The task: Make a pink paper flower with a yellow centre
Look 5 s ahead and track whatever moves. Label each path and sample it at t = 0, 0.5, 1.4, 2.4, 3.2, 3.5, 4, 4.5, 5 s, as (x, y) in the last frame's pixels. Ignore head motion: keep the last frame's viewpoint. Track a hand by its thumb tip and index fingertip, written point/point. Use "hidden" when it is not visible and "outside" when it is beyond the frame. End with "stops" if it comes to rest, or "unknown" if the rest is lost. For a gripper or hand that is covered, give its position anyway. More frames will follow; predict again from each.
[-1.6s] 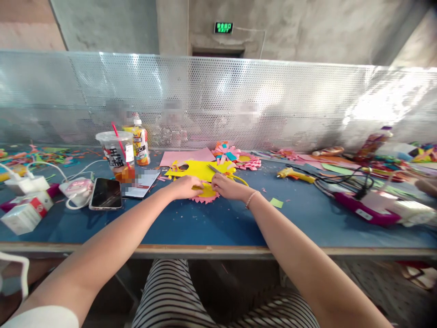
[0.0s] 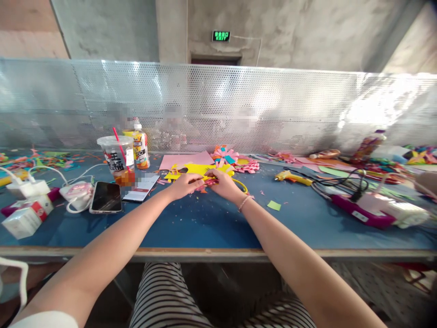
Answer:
pink paper flower with yellow centre: (204, 183) (203, 183) (201, 184) (204, 166) (205, 167) (206, 167) (201, 181) (205, 189) (204, 190)
left hand: (204, 182)/(204, 186) (198, 175)/(200, 174) (198, 169)/(198, 169) (200, 175)/(198, 169) (198, 170)/(197, 173) (199, 172)/(198, 173) (196, 169)/(196, 170) (204, 177)/(199, 178) (206, 179)/(199, 181)
right hand: (210, 183)/(205, 176) (210, 174)/(210, 174) (210, 177)/(210, 175) (212, 176)/(214, 168) (212, 175)/(218, 167) (218, 168)/(220, 170) unknown

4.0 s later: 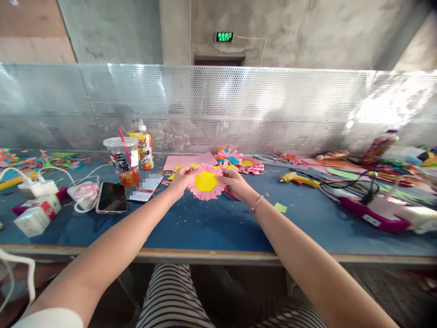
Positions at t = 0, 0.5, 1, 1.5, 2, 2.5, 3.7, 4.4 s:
pink paper flower with yellow centre: (206, 182) (209, 191) (209, 191) (209, 189) (208, 182) (214, 179) (210, 169) (211, 170)
left hand: (201, 170)/(200, 171) (209, 178)/(203, 180) (210, 181)/(203, 182) (209, 178)/(201, 181) (204, 172)/(198, 176) (207, 177)/(204, 174) stops

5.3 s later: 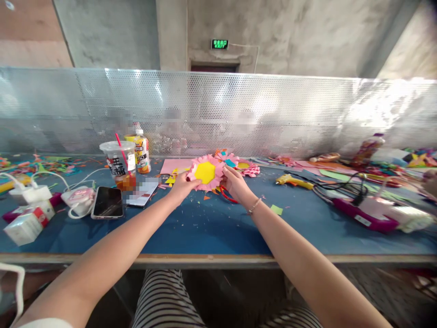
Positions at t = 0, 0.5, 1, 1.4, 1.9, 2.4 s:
right hand: (222, 169)/(221, 171) (220, 171)/(224, 173) (218, 173)/(224, 175) (219, 171)/(225, 173) (219, 173)/(220, 171) (210, 182)/(213, 178)

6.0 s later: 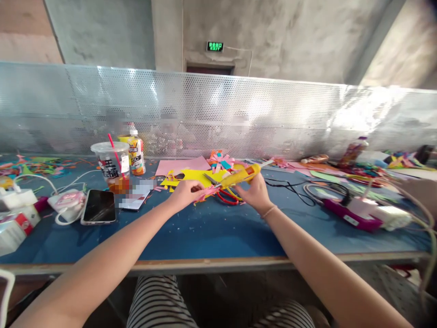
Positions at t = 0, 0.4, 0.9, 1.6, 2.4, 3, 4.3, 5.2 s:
pink paper flower with yellow centre: (206, 192) (204, 193) (205, 194) (205, 194) (204, 181) (204, 181) (205, 173) (206, 176)
yellow hot glue gun: (240, 176) (231, 183) (229, 184) (231, 184) (241, 174) (237, 176) (244, 171) (249, 173)
left hand: (208, 192)/(207, 193) (209, 193)/(209, 195) (210, 192)/(209, 195) (208, 193)/(208, 197) (199, 180)/(197, 182) (199, 180)/(200, 182) (192, 176)/(189, 174) (193, 177)/(191, 174)
right hand: (235, 184)/(243, 170) (232, 185)/(236, 175) (233, 184)/(236, 177) (234, 184)/(238, 178) (243, 178)/(250, 171) (242, 177)/(246, 172) (243, 175)/(253, 169) (245, 178)/(253, 169)

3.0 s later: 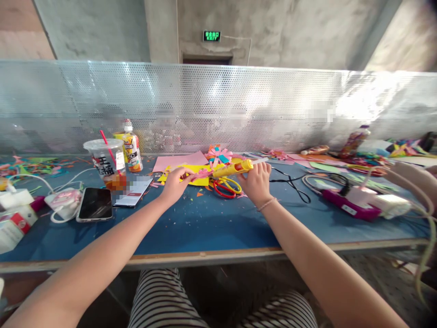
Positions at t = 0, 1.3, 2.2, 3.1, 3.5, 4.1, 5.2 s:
pink paper flower with yellow centre: (199, 175) (200, 167) (201, 170) (201, 168) (199, 168) (200, 169) (199, 188)
yellow hot glue gun: (232, 169) (240, 163) (245, 166) (244, 167) (249, 164) (248, 166) (261, 167)
left hand: (194, 175)/(195, 177) (187, 171)/(184, 169) (187, 171)/(186, 169) (188, 171)/(187, 170) (187, 172)/(183, 168) (187, 174)/(183, 169) (191, 186)/(195, 186)
right hand: (238, 170)/(242, 165) (239, 167)/(249, 161) (241, 171)/(249, 161) (242, 170)/(250, 162) (246, 167)/(254, 159) (247, 168)/(250, 160) (260, 174)/(272, 170)

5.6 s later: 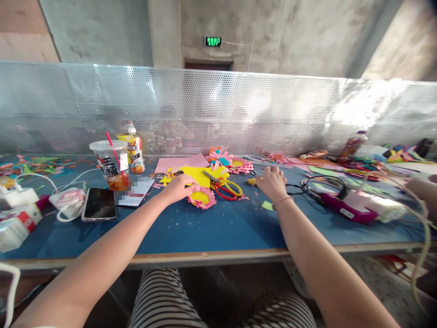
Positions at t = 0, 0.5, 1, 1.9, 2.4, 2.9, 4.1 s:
red and yellow scissors: (223, 186) (220, 185) (203, 178) (198, 195) (205, 195) stops
left hand: (196, 186)/(201, 188) (202, 204)/(205, 189) (192, 200)/(190, 182) (195, 192)/(199, 191) (203, 203)/(206, 191) (203, 205)/(206, 190) (204, 207)/(206, 194)
right hand: (257, 176)/(261, 172) (224, 190)/(226, 186) (209, 184)/(209, 179) (198, 194)/(200, 192) (213, 191)/(211, 191) (209, 193)/(213, 197) (212, 194)/(211, 194)

